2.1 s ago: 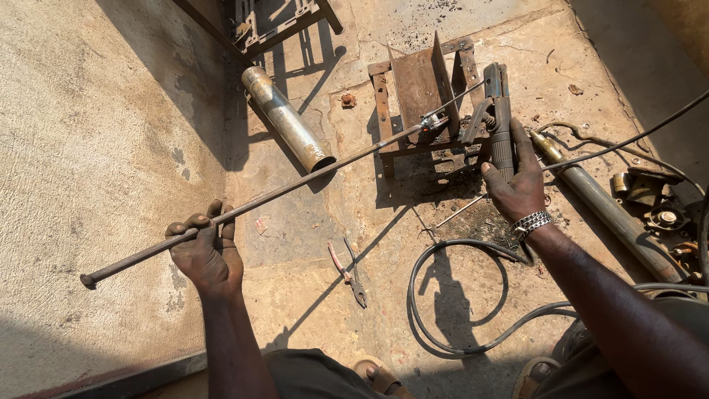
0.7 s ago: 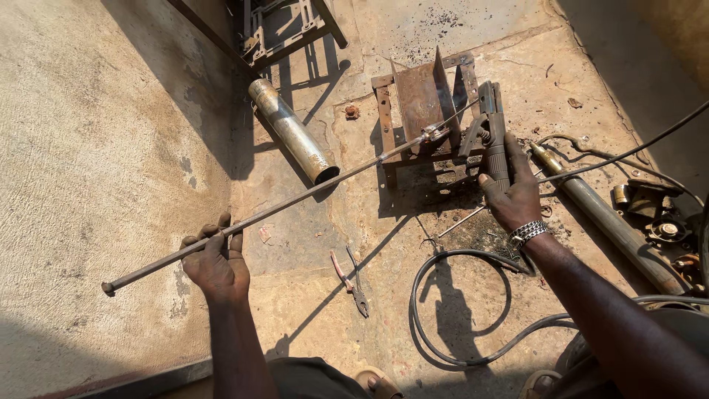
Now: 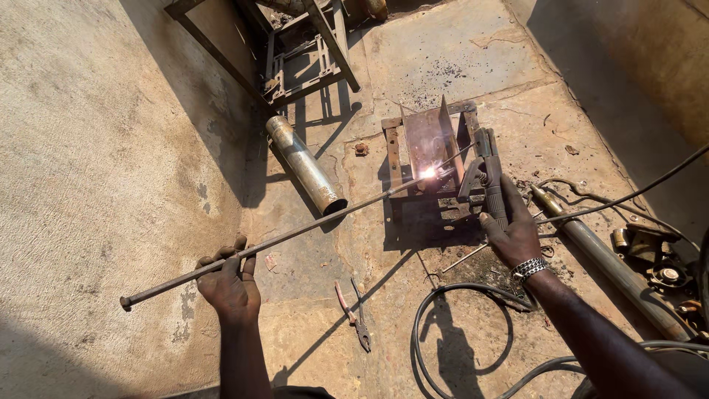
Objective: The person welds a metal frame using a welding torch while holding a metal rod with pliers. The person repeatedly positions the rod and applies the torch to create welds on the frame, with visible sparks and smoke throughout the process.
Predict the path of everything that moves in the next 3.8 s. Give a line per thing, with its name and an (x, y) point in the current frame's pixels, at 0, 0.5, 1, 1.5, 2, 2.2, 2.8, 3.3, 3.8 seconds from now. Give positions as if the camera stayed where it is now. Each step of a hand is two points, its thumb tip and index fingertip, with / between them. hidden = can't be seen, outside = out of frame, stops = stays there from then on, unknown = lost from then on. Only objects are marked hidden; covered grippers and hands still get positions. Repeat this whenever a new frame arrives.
welding torch (electrode holder): (491, 181) (494, 181) (494, 183) (497, 181) (496, 182) (492, 183) (491, 184) (490, 183) (553, 183)
right hand: (479, 212)/(502, 163) (480, 212)/(505, 163) (478, 215)/(505, 167) (483, 211)/(509, 163) (480, 212)/(507, 164) (479, 215)/(505, 168) (477, 214)/(503, 166) (476, 214)/(501, 164) (530, 202)/(571, 178)

